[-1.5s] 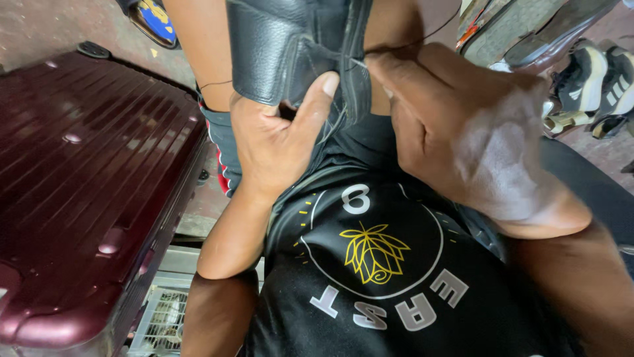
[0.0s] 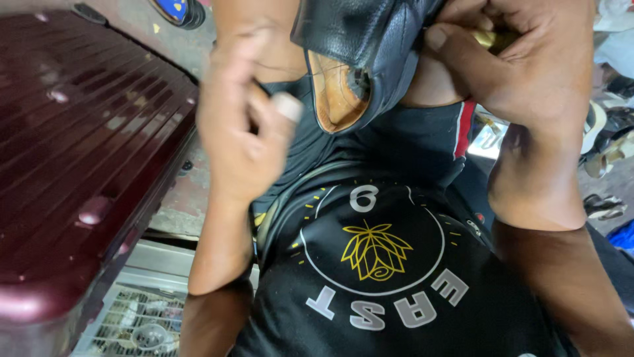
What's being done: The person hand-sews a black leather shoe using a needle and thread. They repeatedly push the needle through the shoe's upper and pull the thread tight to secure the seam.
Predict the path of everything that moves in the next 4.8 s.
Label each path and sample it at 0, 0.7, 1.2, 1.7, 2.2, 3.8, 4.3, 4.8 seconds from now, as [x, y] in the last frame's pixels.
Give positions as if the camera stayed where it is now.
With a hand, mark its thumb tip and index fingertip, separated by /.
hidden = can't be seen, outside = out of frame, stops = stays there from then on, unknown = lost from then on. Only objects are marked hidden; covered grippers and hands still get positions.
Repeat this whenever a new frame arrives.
black leather shoe: [362, 48] [335, 37] [323, 46] [341, 39] [330, 38] [321, 24] [325, 42] [330, 47]
brass-handled sewing awl: [482, 39] [397, 39] [391, 55] hidden hidden hidden [490, 78] [416, 73]
black thread: [297, 71] [243, 51] [230, 65] [250, 60] [427, 42] [438, 39] [425, 63] [358, 44]
left hand: [291, 99]/[263, 61] [304, 66]/[314, 76] [304, 91]/[304, 101] [328, 84]/[330, 105] [302, 88]/[294, 89] [393, 126]/[377, 1] [289, 111]/[289, 97] [236, 95]/[225, 127]
right hand: [445, 40]/[451, 41] [403, 45]/[418, 45] [398, 67]/[414, 56] [420, 57]/[475, 41] [487, 64]/[518, 46] unknown

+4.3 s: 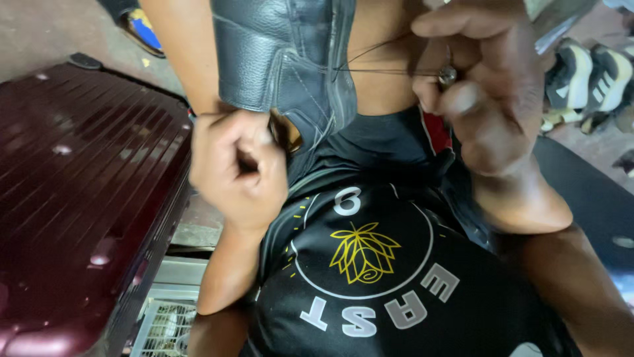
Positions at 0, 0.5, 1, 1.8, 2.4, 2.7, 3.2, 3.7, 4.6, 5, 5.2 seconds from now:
black leather shoe: [285, 61] [291, 66] [296, 63] [289, 62] [294, 57] [281, 60] [282, 61] [282, 64] [317, 60] [298, 59] [294, 52]
brass-handled sewing awl: [447, 73] [380, 75] [390, 86] [383, 81] [401, 82] [409, 83] [348, 61] [380, 52] [434, 36] [354, 49] [348, 54]
black thread: [381, 67] [323, 53] [369, 41] hidden hidden [384, 29] [386, 26] [333, 64] [265, 114] [182, 93] [191, 96]
left hand: [264, 132]/[261, 120] [220, 121]/[215, 152] [294, 111]/[284, 113] [289, 109]/[298, 105] [319, 115]/[311, 81] [303, 75]/[301, 67] [309, 82]/[303, 66] [319, 70]/[311, 67] [257, 123]/[245, 122] [276, 96]/[291, 104] [282, 92]/[300, 95]
right hand: [426, 101]/[419, 38] [311, 114]/[349, 38] [351, 130]/[386, 30] [339, 90]/[360, 84] [441, 27]/[440, 22] [400, 62]/[387, 46] [378, 71]/[355, 52] [344, 49]/[356, 51] [402, 36]/[405, 37] [361, 57]/[380, 53] [361, 65]/[377, 59]

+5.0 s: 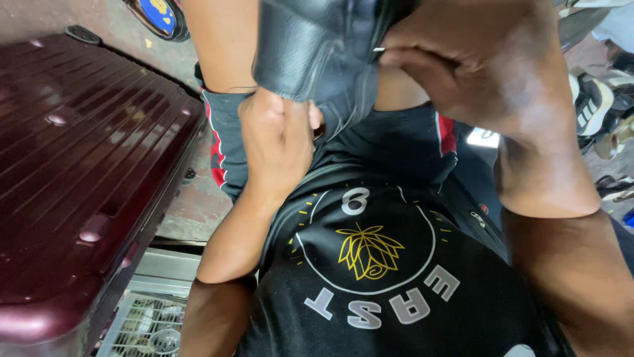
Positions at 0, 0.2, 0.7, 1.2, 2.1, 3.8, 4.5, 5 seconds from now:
black leather shoe: [319, 55] [316, 48] [312, 57] [312, 55] [338, 35] [302, 42] [313, 57] [324, 59]
brass-handled sewing awl: [380, 50] [376, 54] [427, 44] [468, 36] hidden hidden hidden [436, 67]
black thread: [200, 75] [208, 79] [232, 91] [408, 46] [348, 108] [411, 52] [428, 76] [409, 64]
left hand: [294, 89]/[307, 98] [300, 86]/[316, 91] [297, 105]/[307, 103] [308, 93]/[311, 101] [347, 105]/[348, 56] [398, 155]/[348, 30] [301, 110]/[291, 120] [315, 120]/[300, 91]
right hand: [386, 58]/[405, 56] [387, 66]/[402, 62] [392, 86]/[406, 66] [447, 57]/[491, 40] [375, 104]/[401, 82] [554, 58]/[561, 31] [379, 137]/[427, 53] [374, 91]/[434, 23]

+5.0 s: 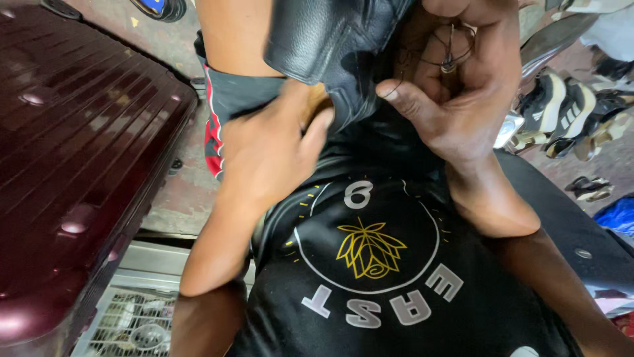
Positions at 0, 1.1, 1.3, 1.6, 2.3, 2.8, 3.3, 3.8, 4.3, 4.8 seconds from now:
black leather shoe: [332, 50] [330, 48] [324, 53] [317, 53] [319, 52] [328, 45] [311, 46] [321, 46] [319, 56] [353, 54]
brass-handled sewing awl: [449, 63] [433, 53] [458, 86] [428, 81] [406, 64] [419, 78] [431, 90] [395, 46] [420, 59] [483, 45]
black thread: [421, 60] [241, 53] [244, 61] [401, 74] [246, 79] [337, 59] [429, 38] [440, 29] [339, 46] [256, 59]
left hand: [319, 113]/[304, 82] [329, 92]/[312, 109] [304, 90]/[312, 92] [297, 92]/[301, 93] [315, 106]/[313, 106] [355, 98]/[347, 72] [324, 74]/[324, 58] [346, 77]/[344, 62] [335, 104]/[331, 102] [263, 104]/[228, 60]
right hand: [383, 86]/[449, 18] [384, 94]/[444, 10] [407, 106]/outside [388, 90]/[414, 69] [370, 41]/[397, 63] [568, 16]/[513, 0] [416, 77]/[407, 57] [433, 66]/[410, 44] [404, 51]/[418, 51] [455, 40]/[458, 39]

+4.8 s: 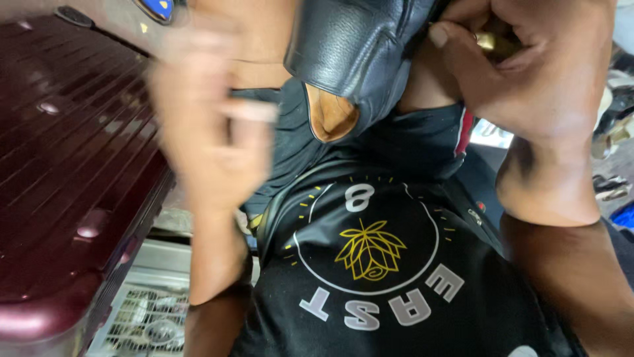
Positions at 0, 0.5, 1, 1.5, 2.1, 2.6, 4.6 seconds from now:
black leather shoe: [352, 55] [369, 52] [359, 52] [323, 41] [317, 52] [320, 51] [316, 29]
brass-handled sewing awl: [485, 42] [509, 31] [504, 27] [399, 28] hidden hidden hidden
black thread: [256, 62] [223, 57] [322, 88] hidden hidden [413, 34] [406, 72]
left hand: [262, 107]/[227, 64] [188, 75]/[161, 57] [221, 140]/[232, 141] [307, 82]/[329, 66] [300, 106]/[315, 100] [312, 91]/[323, 98] [410, 137]/outside
right hand: [456, 38]/[459, 36] [468, 31]/[470, 36] [465, 27]/[461, 32] [415, 45]/[415, 37] [420, 64]/[430, 61] [457, 40]/[487, 35] [520, 53]/outside

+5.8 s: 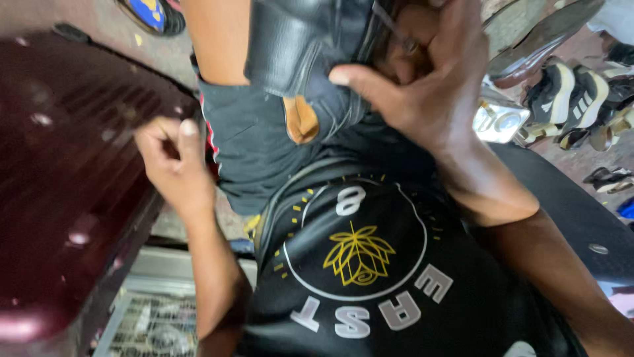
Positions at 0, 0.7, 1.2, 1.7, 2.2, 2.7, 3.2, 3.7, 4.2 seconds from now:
black leather shoe: [312, 58] [295, 61] [299, 57] [309, 49] [281, 49] [293, 54] [289, 60] [303, 62] [338, 48]
brass-handled sewing awl: [408, 44] [406, 62] [410, 43] [413, 61] [415, 77] [370, 37] [399, 31] [424, 26] [483, 10]
black thread: [228, 104] hidden hidden hidden [395, 2] [402, 9] [285, 56] [216, 83] [199, 62]
left hand: [184, 127]/[184, 149] [278, 101]/[282, 103] [291, 97]/[298, 106] [321, 114]/[323, 87] [299, 69]/[281, 32] [326, 76]/[319, 58] [322, 62]/[317, 57] [134, 113]/[146, 119] [210, 89]/[201, 86]
right hand: [349, 70]/[408, 4] [358, 94]/[395, 35] [365, 39]/[377, 55] [441, 26]/[440, 16] [396, 54]/[380, 36] [412, 48]/[388, 35] [371, 40]/[368, 24] [388, 29]/[403, 25] [443, 17]/[447, 22]

